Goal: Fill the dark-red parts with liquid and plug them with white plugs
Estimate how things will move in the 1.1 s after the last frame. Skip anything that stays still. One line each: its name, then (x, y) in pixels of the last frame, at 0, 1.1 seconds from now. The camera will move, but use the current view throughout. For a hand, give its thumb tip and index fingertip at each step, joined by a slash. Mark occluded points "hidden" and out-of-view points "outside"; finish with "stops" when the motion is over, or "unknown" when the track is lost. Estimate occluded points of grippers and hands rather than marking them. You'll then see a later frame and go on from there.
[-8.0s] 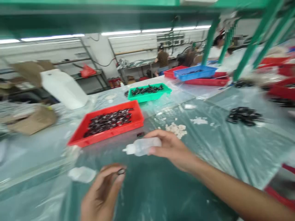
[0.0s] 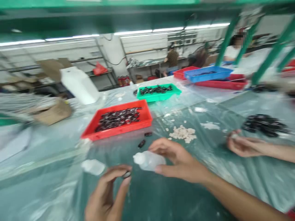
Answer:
translucent squeeze bottle: (150, 161) (148, 176)
left hand: (124, 181)/(125, 178) (120, 186)/(123, 179)
right hand: (152, 175)/(149, 155) (155, 177)/(142, 173)

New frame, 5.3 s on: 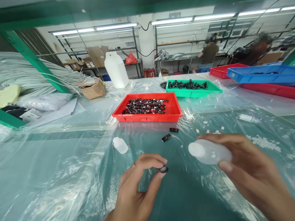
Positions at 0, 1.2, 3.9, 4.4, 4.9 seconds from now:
small dark-red part: (163, 169) (141, 148) hidden hidden (164, 181)
left hand: (158, 170)/(164, 170) (145, 148)/(138, 143) unknown

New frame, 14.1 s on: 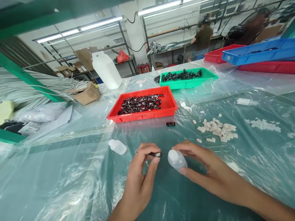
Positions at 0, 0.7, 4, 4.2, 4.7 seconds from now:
translucent squeeze bottle: (177, 161) (185, 157) hidden hidden hidden
small dark-red part: (155, 154) (158, 159) (166, 165) stops
left hand: (155, 157)/(161, 153) (154, 162)/(161, 156) (162, 167)/(170, 161) stops
right hand: (181, 169)/(173, 156) (189, 163)/(178, 151) unknown

